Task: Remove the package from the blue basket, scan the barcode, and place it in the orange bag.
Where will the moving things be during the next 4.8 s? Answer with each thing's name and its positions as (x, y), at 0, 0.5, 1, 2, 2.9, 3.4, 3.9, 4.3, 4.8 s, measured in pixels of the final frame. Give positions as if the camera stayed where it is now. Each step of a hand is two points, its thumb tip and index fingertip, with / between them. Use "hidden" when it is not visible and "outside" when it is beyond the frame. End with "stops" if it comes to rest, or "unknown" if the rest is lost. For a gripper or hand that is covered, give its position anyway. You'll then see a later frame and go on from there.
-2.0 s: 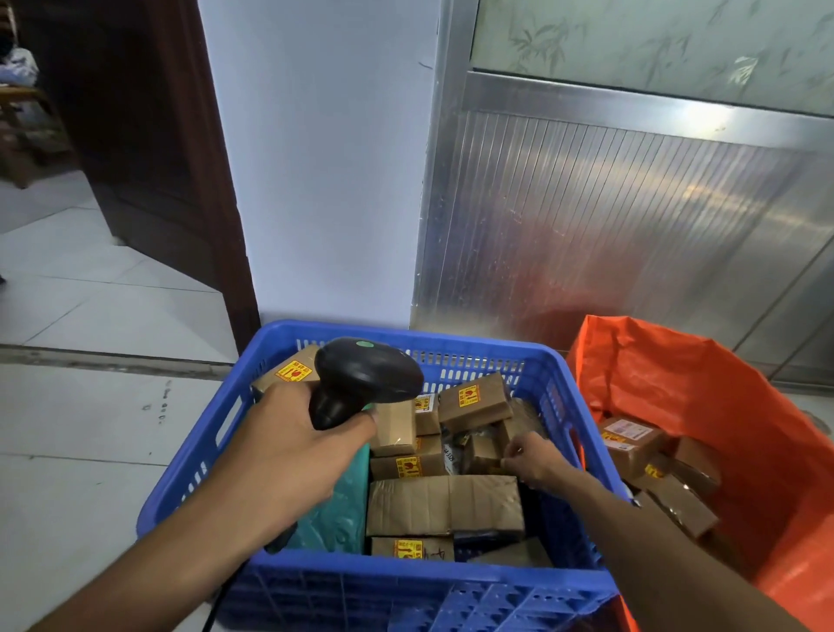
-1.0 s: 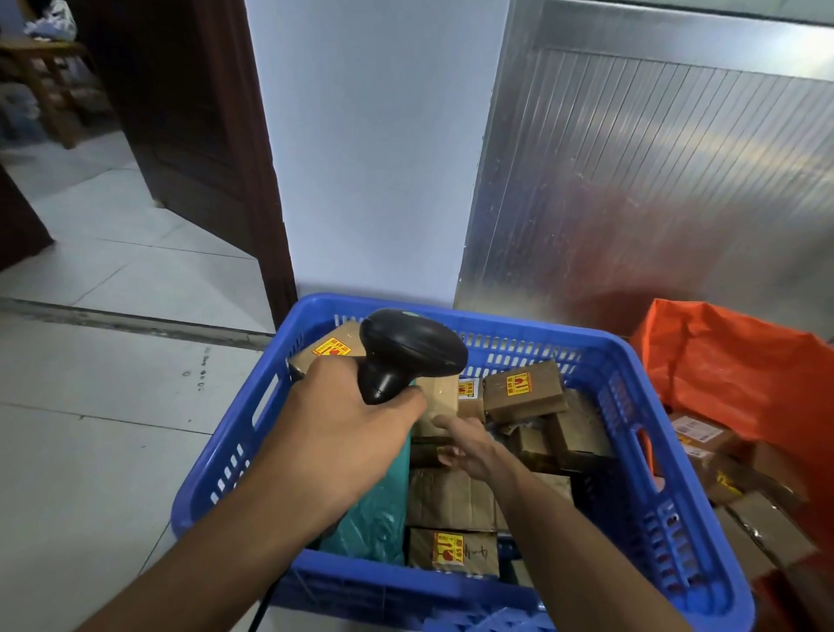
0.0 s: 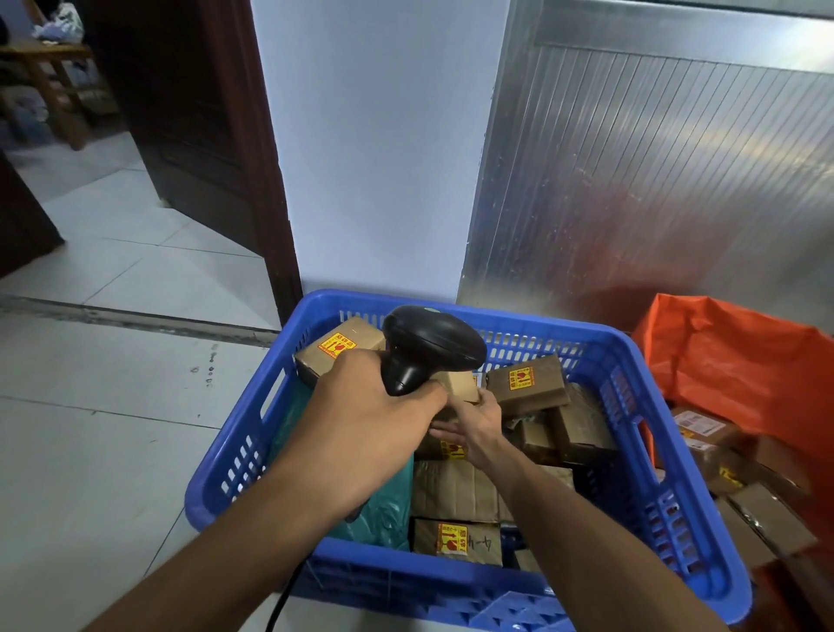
black barcode scanner: (430, 341) (395, 318) (397, 320) (448, 363) (508, 426) stops
small cardboard box with white label: (456, 391) (382, 439) (360, 466) (631, 516) (660, 446) (648, 474) (636, 490) (632, 496) (709, 423)
left hand: (443, 381)/(439, 401) (402, 360)/(381, 399) (403, 360)/(387, 388) (456, 409)/(432, 447) (514, 473)/(482, 532) (514, 473)/(485, 536) (515, 470)/(490, 535) (514, 471)/(484, 537) (513, 475)/(486, 525)
right hand: (440, 397)/(464, 389) (381, 469)/(399, 419) (376, 472)/(367, 404) (590, 518)/(628, 401) (577, 443)/(629, 359) (572, 456)/(613, 375) (561, 462)/(599, 381) (560, 482)/(602, 385) (646, 441)/(701, 392)

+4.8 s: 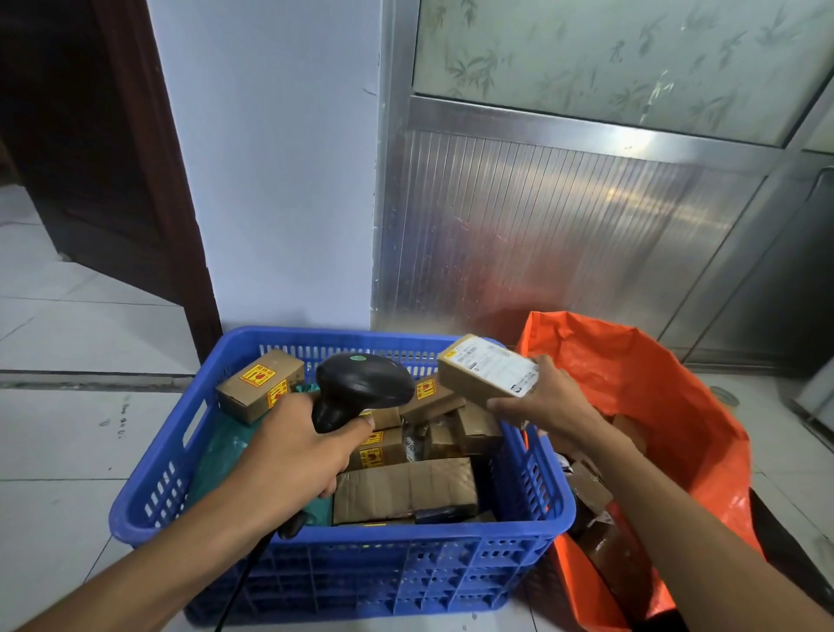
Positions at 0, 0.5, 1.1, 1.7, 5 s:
black barcode scanner: (361, 382) (374, 388) (383, 392) (386, 390) (338, 331)
small cardboard box with white label: (487, 371) (613, 425) (622, 451) (620, 450) (551, 397)
cardboard box with yellow fragile stickers: (261, 384) (261, 384) (261, 384) (261, 384) (362, 432)
left hand: (369, 416)/(349, 445) (381, 424)/(359, 453) (390, 424)/(369, 454) (392, 420)/(372, 447) (351, 360)/(340, 380)
right hand: (488, 406)/(526, 370) (595, 452)/(622, 457) (603, 472)/(622, 476) (599, 463)/(631, 467) (342, 399)/(341, 410)

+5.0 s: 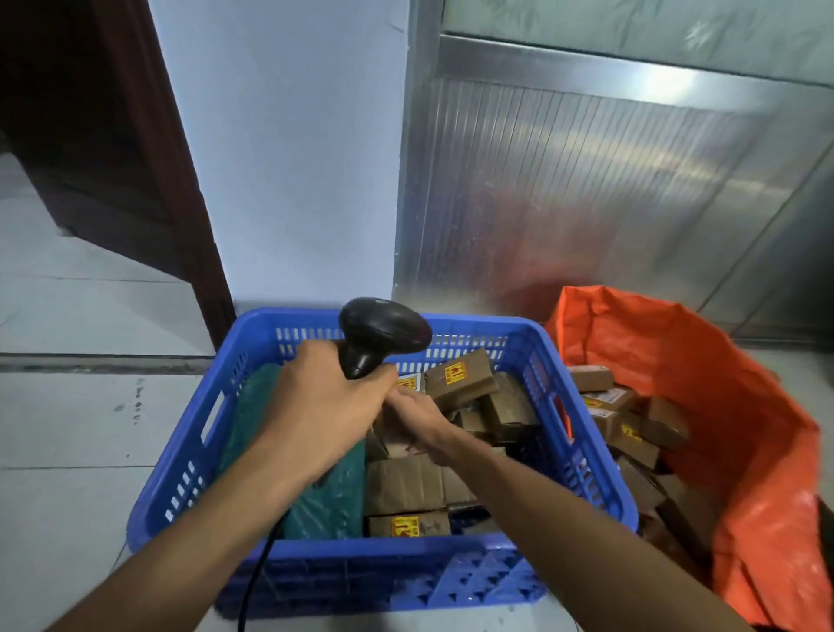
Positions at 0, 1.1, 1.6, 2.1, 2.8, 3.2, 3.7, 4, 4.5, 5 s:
black barcode scanner: (382, 328) (442, 387) (422, 383) (412, 381) stops
cardboard box with yellow fragile stickers: (394, 425) (572, 421) (528, 419) (521, 426) (516, 432) (512, 433) (512, 434) (513, 435) (511, 436) (506, 435)
left hand: (398, 362)/(389, 389) (462, 423)/(414, 460) (427, 418)/(396, 463) (420, 415)/(394, 459) (415, 413)/(393, 449) (414, 415)/(396, 445) stops
right hand: (376, 396)/(375, 407) (560, 385)/(535, 392) (527, 379)/(500, 386) (522, 379)/(495, 390) (519, 381)/(493, 390) stops

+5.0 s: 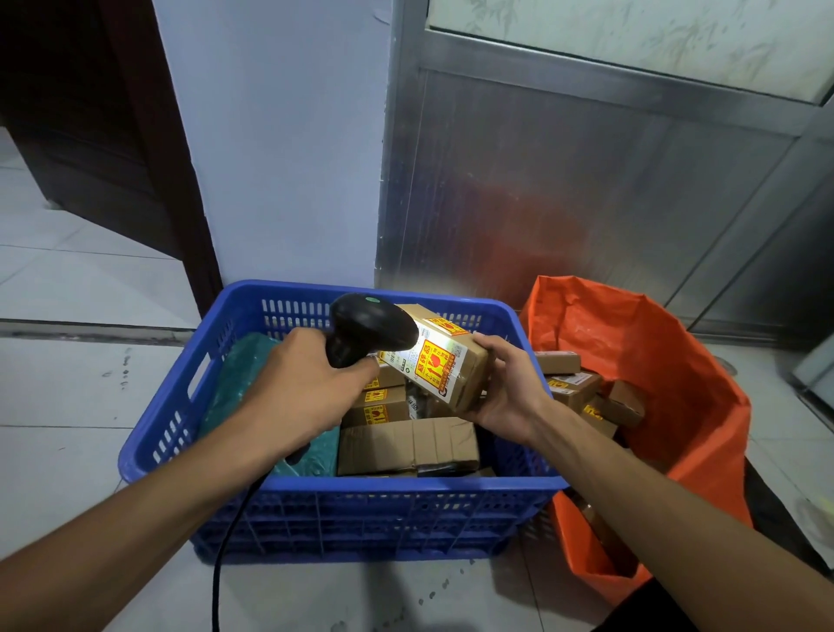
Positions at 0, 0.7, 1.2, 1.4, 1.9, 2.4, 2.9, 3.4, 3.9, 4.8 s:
cardboard box with yellow fragile stickers: (440, 356) (437, 358) (457, 348) (451, 352) (444, 356) (440, 351) stops
right hand: (471, 340)/(449, 350) (469, 340)/(448, 350) (487, 331)/(468, 340) (484, 335)/(464, 346) (476, 336)/(456, 351) (472, 335)/(446, 349) stops

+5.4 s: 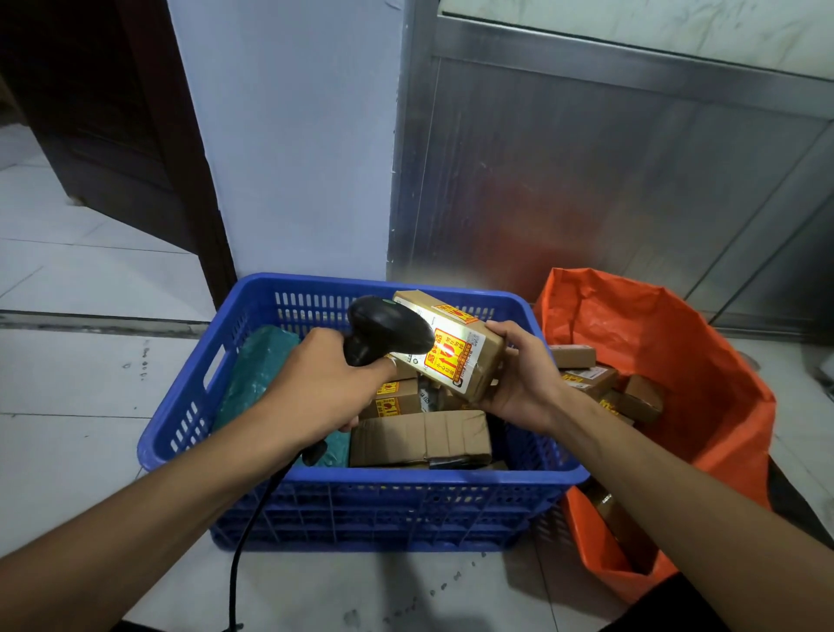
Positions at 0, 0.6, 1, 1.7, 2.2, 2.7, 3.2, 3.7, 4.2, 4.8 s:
black barcode scanner: (387, 327) (385, 322) (378, 320) (369, 320) (363, 307) (355, 309) (355, 310) (366, 317) (375, 322) (373, 325)
cardboard box with yellow fragile stickers: (450, 344) (449, 355) (451, 347) (458, 336) (460, 330) (471, 303) (460, 340) (462, 349) (460, 356) (460, 358)
left hand: (387, 360)/(370, 382) (387, 354)/(366, 378) (381, 351)/(361, 373) (375, 352)/(359, 369) (373, 346)/(364, 360) (368, 340)/(366, 352) (369, 339)/(367, 349) (377, 343)/(375, 355) (387, 351)/(387, 353) (384, 350)/(386, 350)
right hand: (484, 328)/(459, 343) (479, 334)/(456, 349) (487, 327)/(461, 343) (501, 320)/(470, 333) (506, 316)/(474, 328) (493, 342)/(454, 315) (449, 358)/(439, 335) (457, 385)/(445, 339) (456, 388)/(444, 342) (448, 371)/(446, 350)

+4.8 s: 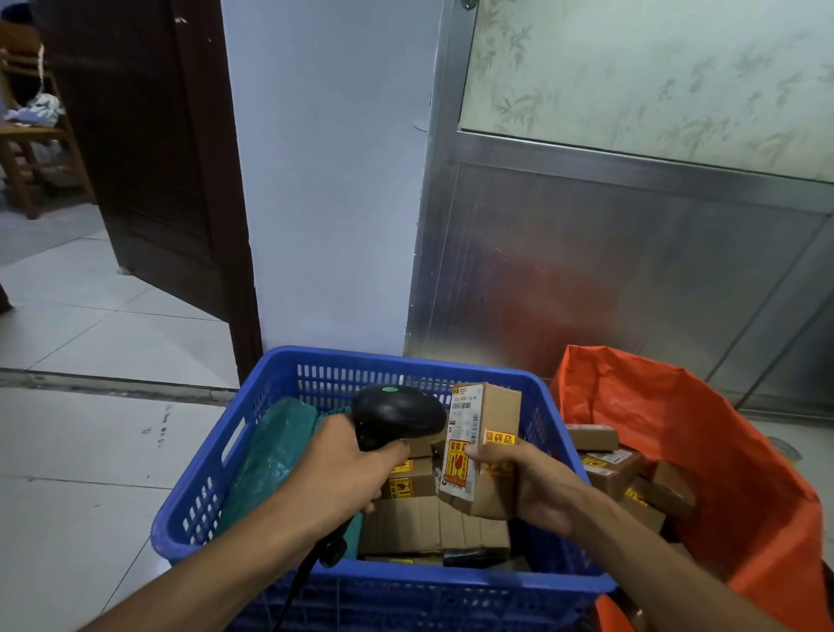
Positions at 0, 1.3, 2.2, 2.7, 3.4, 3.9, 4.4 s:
black barcode scanner: (395, 414) (401, 427) (409, 435) (417, 438) (388, 424) (374, 421) (376, 417)
cardboard box with yellow fragile stickers: (478, 448) (696, 487) (661, 521) (648, 513) (640, 518) stops
left hand: (405, 440)/(407, 441) (410, 462)/(405, 456) (418, 469)/(415, 473) (425, 471)/(424, 467) (400, 452)/(396, 448) (388, 448)/(382, 458) (399, 436)/(384, 438)
right hand: (466, 461)/(463, 435) (686, 465)/(685, 485) (661, 499)/(657, 517) (657, 503)/(653, 513) (509, 529)/(507, 519) (484, 539)/(468, 504) (493, 550)/(472, 497)

